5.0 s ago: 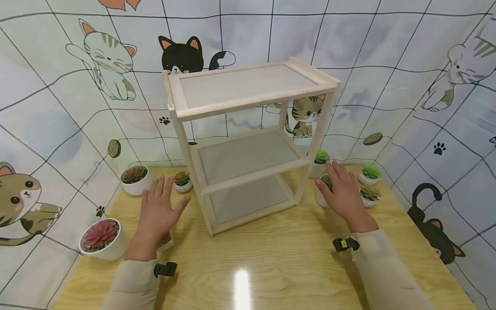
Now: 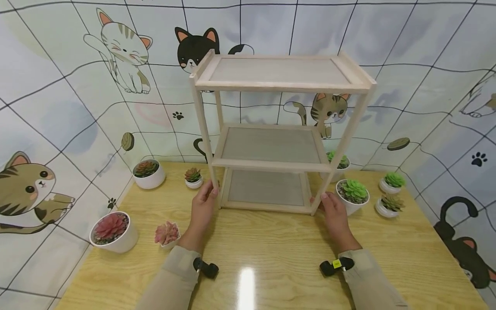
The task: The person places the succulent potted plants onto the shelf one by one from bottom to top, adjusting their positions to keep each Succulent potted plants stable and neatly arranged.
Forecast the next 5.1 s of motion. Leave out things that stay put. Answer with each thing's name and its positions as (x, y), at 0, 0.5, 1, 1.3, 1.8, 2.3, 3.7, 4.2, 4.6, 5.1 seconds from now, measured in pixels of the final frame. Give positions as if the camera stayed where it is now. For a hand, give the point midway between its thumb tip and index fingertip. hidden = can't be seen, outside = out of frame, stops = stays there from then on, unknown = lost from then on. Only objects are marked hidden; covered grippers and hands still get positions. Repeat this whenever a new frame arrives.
right hand: (324, 195) (325, 193) (325, 193) (326, 190) (339, 182) (376, 179) (355, 198) unknown

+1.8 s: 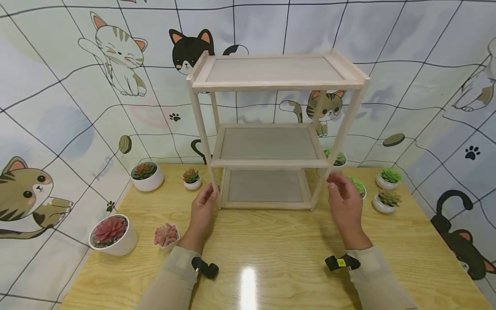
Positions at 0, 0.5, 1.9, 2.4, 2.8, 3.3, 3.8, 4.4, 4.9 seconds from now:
green succulent in large white pot: (359, 189) (359, 189) (348, 194) (348, 194) (348, 194) (349, 193) (346, 193) (342, 197) (341, 198)
right hand: (336, 179) (372, 175) (352, 194) unknown

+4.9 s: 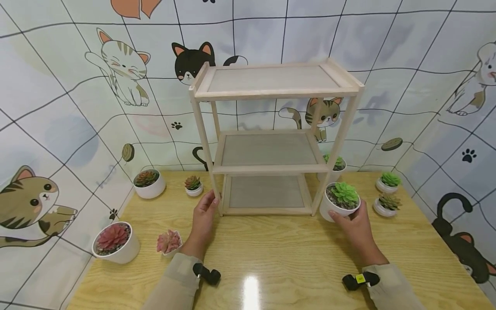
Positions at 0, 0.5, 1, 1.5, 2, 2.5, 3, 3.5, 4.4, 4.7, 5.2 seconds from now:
green succulent in large white pot: (340, 201) (340, 202) (340, 204) (338, 204) (328, 206) (323, 206) (310, 208) (292, 208) (270, 208) (266, 207) (258, 207)
right hand: (345, 202) (345, 203) (344, 204) (341, 204) (331, 208) (326, 209) (313, 210) (297, 210) (275, 209) (270, 208) (262, 207)

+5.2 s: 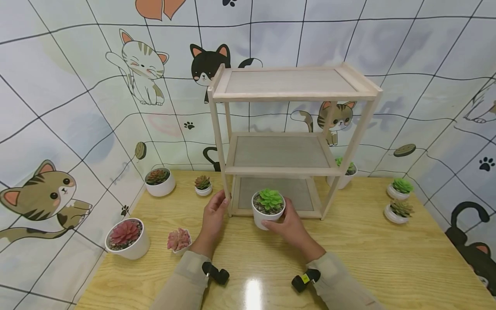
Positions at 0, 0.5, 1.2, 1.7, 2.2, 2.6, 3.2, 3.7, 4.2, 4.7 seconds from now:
green succulent in large white pot: (268, 208) (263, 208) (262, 207) (260, 206) (260, 205) (260, 204) (259, 201) (259, 199) stops
right hand: (272, 209) (268, 209) (266, 209) (266, 208) (265, 207) (266, 205) (265, 203) stops

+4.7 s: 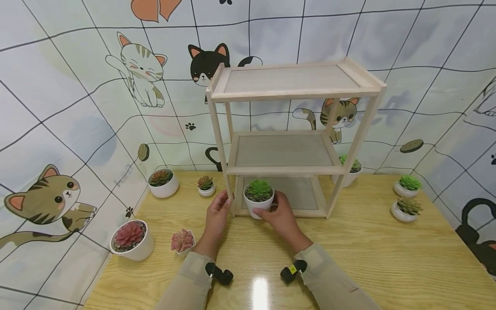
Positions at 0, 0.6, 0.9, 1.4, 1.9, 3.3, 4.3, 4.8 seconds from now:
right hand: (265, 201) (264, 200) (264, 201) (265, 201) (265, 202) (264, 203) (282, 200) (304, 195)

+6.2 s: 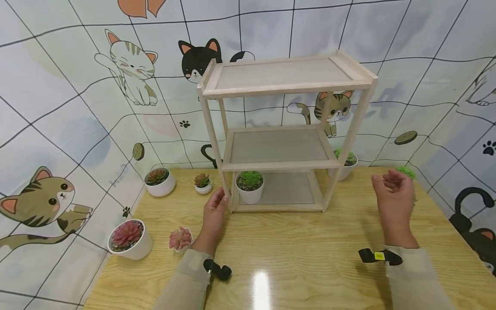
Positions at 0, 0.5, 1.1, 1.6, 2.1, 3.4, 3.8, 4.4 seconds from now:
olive succulent in small white pot: (398, 200) (398, 200) (398, 200) (398, 200) (400, 199) (395, 199) (392, 198) (378, 192)
right hand: (386, 174) (413, 178) (417, 186) (416, 190) (411, 194) (399, 199) (397, 199) (382, 192)

